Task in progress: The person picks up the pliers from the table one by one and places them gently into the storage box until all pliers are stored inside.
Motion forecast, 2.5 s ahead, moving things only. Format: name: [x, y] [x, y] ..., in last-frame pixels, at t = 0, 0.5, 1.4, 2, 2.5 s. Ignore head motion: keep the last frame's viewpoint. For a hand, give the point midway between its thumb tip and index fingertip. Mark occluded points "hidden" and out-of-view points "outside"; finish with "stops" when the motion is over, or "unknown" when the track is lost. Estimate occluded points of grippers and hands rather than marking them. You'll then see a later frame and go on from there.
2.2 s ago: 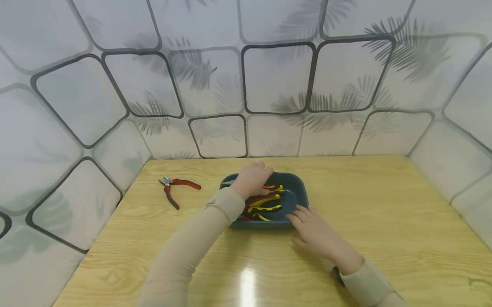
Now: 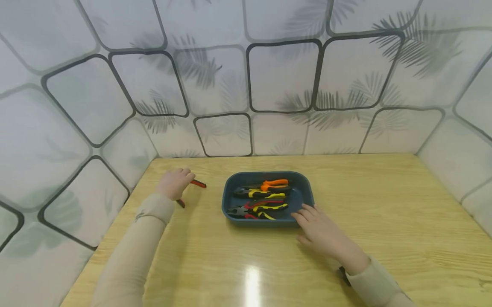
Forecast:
red and black diagonal cutting pliers: [181, 185] [182, 184] [181, 188] [193, 185] [244, 174]
left hand: [187, 183] [192, 186] [195, 194] [218, 186] [270, 181]

